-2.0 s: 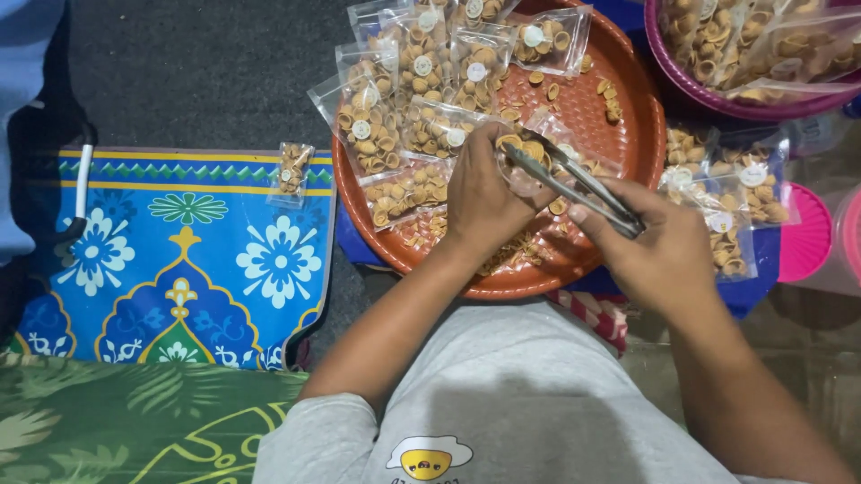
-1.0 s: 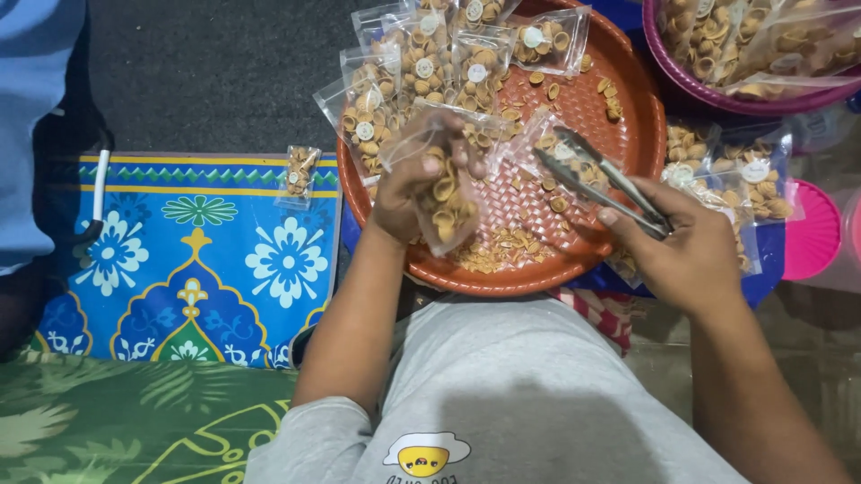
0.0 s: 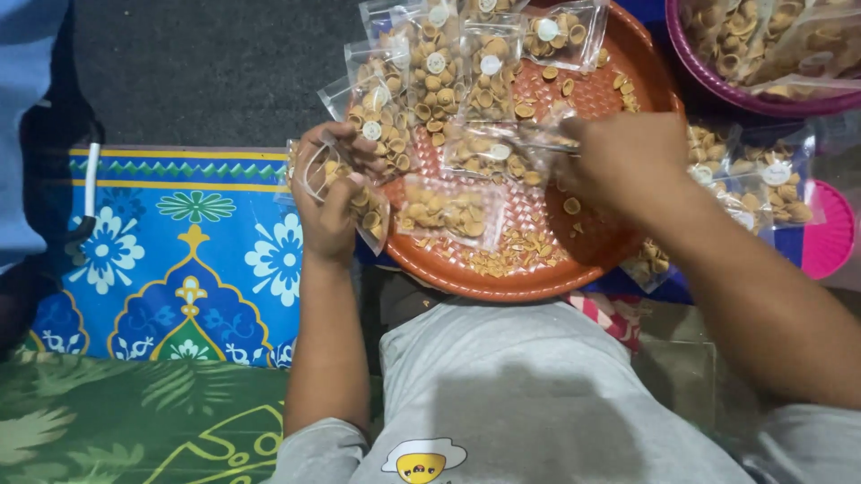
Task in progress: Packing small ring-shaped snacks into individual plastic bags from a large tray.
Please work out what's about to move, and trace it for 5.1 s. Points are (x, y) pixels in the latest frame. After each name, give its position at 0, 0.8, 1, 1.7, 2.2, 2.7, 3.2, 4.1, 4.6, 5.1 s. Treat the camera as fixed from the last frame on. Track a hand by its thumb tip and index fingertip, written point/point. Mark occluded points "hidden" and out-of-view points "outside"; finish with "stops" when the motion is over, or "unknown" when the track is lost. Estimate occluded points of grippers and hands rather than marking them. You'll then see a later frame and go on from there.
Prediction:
metal tongs: (538, 138) (552, 98) (487, 48) (520, 69) (582, 106) (532, 107) (490, 88) (617, 112) (648, 129) (549, 122)
clear plastic snack bag: (347, 188) (394, 171) (377, 164) (416, 161) (465, 172) (449, 182) (382, 176) (492, 159) (504, 169) (395, 154)
filled snack packet: (448, 211) (483, 256) stops
filled snack packet: (491, 156) (544, 213) stops
filled snack packet: (435, 75) (435, 75) (435, 75) (468, 134) (454, 142) stops
filled snack packet: (490, 73) (490, 73) (501, 97) (519, 178) stops
filled snack packet: (420, 19) (420, 19) (420, 19) (454, 20) (473, 22) stops
filled snack packet: (496, 5) (496, 5) (496, 5) (505, 5) (531, 3) stops
left hand: (362, 180)/(350, 129) (403, 162)/(408, 116) (374, 146)/(380, 99) (431, 154)/(443, 126) (486, 163)/(497, 134) (486, 173)/(487, 143) (384, 169)/(381, 120) (523, 175)/(506, 113) (522, 176)/(530, 102) (413, 135)/(381, 73)
right hand: (557, 164)/(559, 134) (543, 121)/(561, 78) (485, 67)/(494, 23) (524, 97)/(520, 52) (578, 131)/(584, 98) (541, 121)/(537, 99) (485, 108)/(501, 83) (631, 144)/(627, 131) (652, 182)/(659, 124) (545, 157)/(550, 125)

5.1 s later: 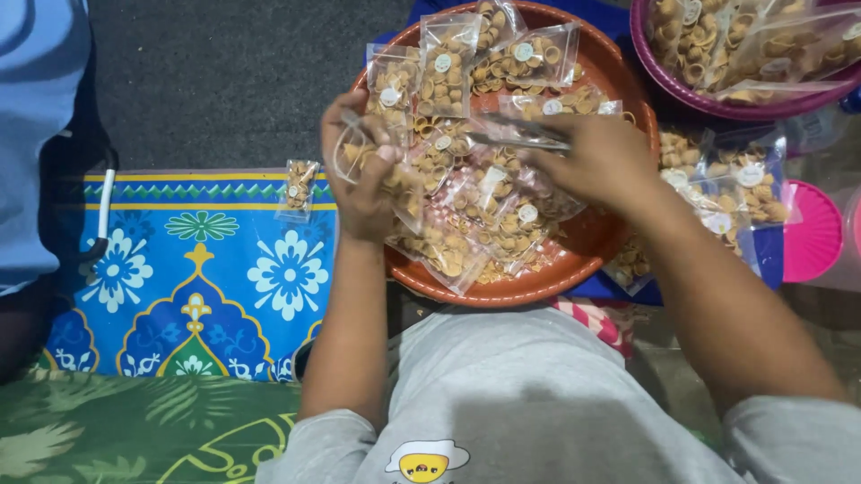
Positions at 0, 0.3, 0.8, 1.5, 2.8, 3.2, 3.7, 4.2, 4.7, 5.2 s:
metal tongs: (527, 134) (459, 126) (481, 130) (562, 159) (595, 74) (545, 51) (482, 22) (437, 100) (450, 85) (458, 70)
clear plastic snack bag: (377, 168) (349, 158) (368, 161) (504, 169) (402, 160) (359, 153) (353, 94) (288, 154) (327, 138) (380, 131)
filled snack packet: (445, 66) (445, 56) (443, 74) (428, 127) stops
filled snack packet: (495, 24) (495, 24) (495, 24) (495, 24) (495, 24) (454, 32) (441, 30) (470, 32) stops
left hand: (392, 150)/(362, 95) (370, 146)/(335, 100) (396, 157)/(362, 108) (514, 183)/(499, 102) (427, 164)/(402, 108) (384, 152)/(353, 100) (376, 109)/(363, 56) (309, 150)/(279, 98) (353, 142)/(328, 91) (410, 147)/(377, 89)
right hand: (525, 167)/(529, 138) (466, 153)/(475, 130) (487, 162)/(487, 144) (576, 183)/(570, 135) (576, 95)/(601, 70) (485, 48)/(487, 26) (466, 53)/(473, 15) (446, 110)/(448, 108) (464, 91)/(482, 84) (456, 90)/(462, 72)

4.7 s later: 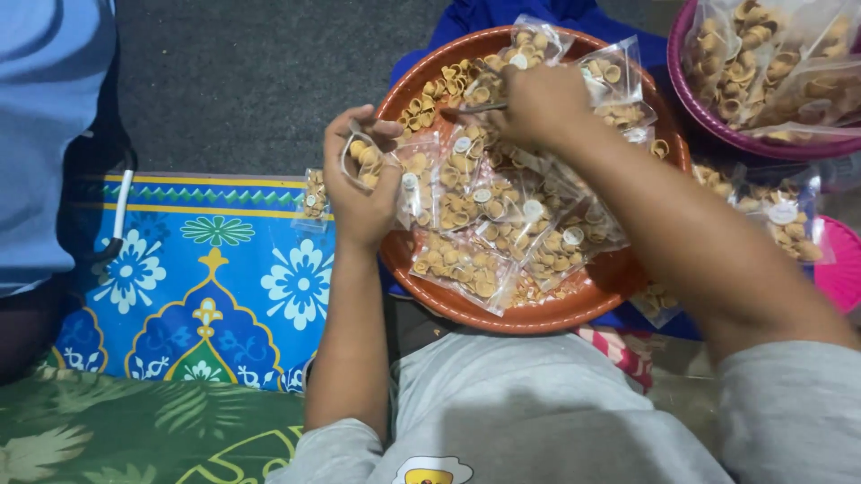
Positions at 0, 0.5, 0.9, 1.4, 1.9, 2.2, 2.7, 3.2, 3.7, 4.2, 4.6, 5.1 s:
metal tongs: (482, 108) (491, 95) (509, 95) (443, 112) (531, 117) (593, 186) (626, 191) (590, 200) (687, 147) (648, 209) (691, 185) (679, 161)
clear plastic snack bag: (366, 161) (417, 155) (409, 159) (368, 167) (456, 173) (494, 175) (536, 198) (514, 215) (517, 200) (537, 223) (521, 213) (519, 196)
left hand: (390, 165)/(371, 115) (445, 171)/(417, 114) (437, 168)/(398, 110) (396, 166)/(352, 122) (480, 189)/(437, 122) (520, 195)/(473, 112) (557, 233)/(540, 132) (511, 187)/(513, 188) (502, 165)/(503, 168) (543, 195)/(546, 193) (519, 181)/(524, 175) (498, 155)/(500, 156)
right hand: (496, 114)/(514, 108) (490, 113)/(496, 95) (513, 115)/(520, 100) (451, 129)/(460, 122) (526, 131)/(535, 115) (593, 212)/(588, 177) (626, 199)/(611, 158) (610, 208)/(579, 169) (693, 178)/(683, 119) (667, 222)/(638, 174) (710, 203)/(673, 163) (680, 195)/(684, 142)

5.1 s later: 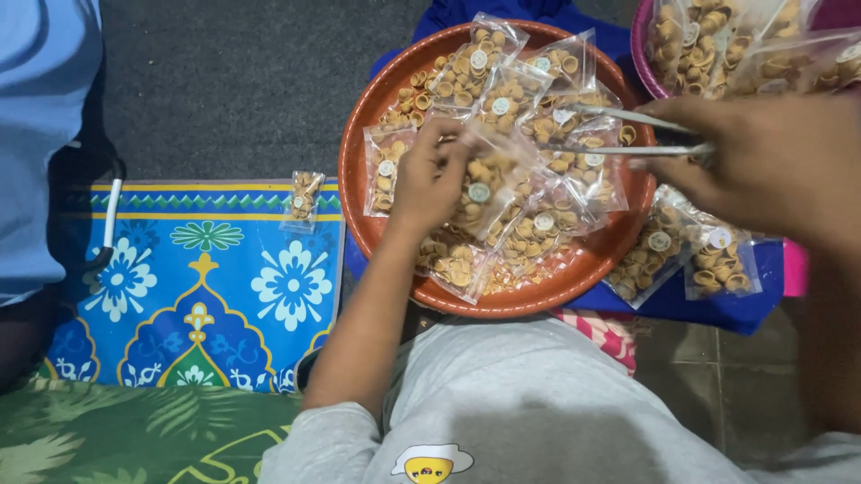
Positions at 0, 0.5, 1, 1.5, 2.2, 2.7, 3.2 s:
metal tongs: (630, 133) (572, 184) (550, 162) stops
clear plastic snack bag: (491, 181) (500, 198) (527, 227) (523, 233) (500, 218) (518, 227) (510, 233)
left hand: (469, 142)/(471, 143) (468, 161)/(467, 162) (516, 208)/(524, 197) (516, 214)/(529, 204) (479, 190)/(482, 182) (519, 211)/(513, 183) (522, 214)/(519, 207)
right hand: (643, 172)/(646, 122) (592, 204)/(589, 143) (578, 226)/(549, 213) (565, 236)/(543, 225) (586, 207)/(586, 202) (534, 199)/(536, 191) (538, 212)/(540, 210)

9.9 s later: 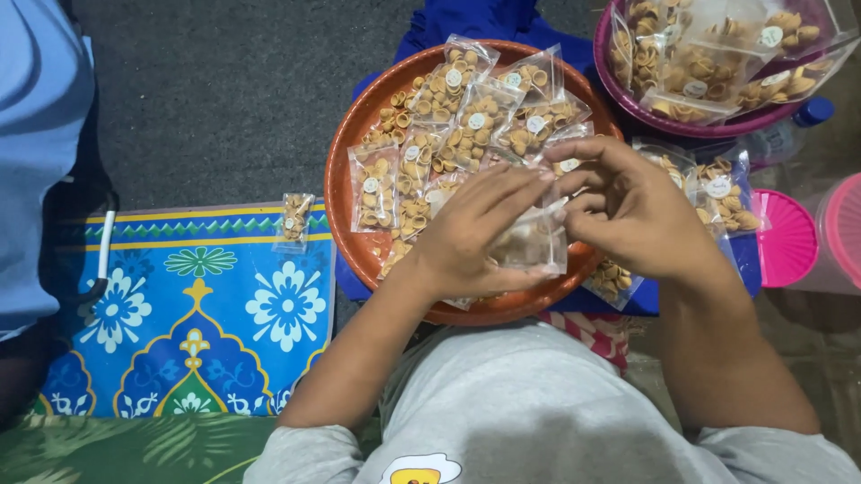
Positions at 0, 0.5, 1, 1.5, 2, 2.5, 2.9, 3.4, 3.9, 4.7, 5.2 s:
metal tongs: (544, 179) (544, 179) (544, 179) (544, 179) (544, 179) (544, 179) (544, 179) (516, 204) (510, 207) (487, 124) (459, 91)
empty clear plastic bag: (529, 235) (534, 239) (517, 242) (501, 233) (502, 232) (486, 265) (482, 272) (363, 191) (410, 225) (415, 227) (387, 200)
left hand: (556, 274)/(549, 182) (546, 282)/(556, 198) (503, 251)/(533, 201) (484, 248)/(519, 199) (494, 258)/(513, 191) (469, 279)/(510, 212) (486, 290)/(507, 233) (390, 192)/(379, 172) (425, 229)/(420, 181) (434, 231)/(433, 203) (420, 181)/(413, 169)
right hand: (567, 215)/(546, 159) (540, 226)/(555, 175) (523, 249)/(537, 247) (501, 272)/(494, 251) (507, 274)/(505, 238) (491, 296)/(484, 265) (475, 315)/(475, 276) (534, 222)/(523, 192) (527, 252)/(537, 240) (517, 175)/(523, 168) (475, 131)/(514, 81)

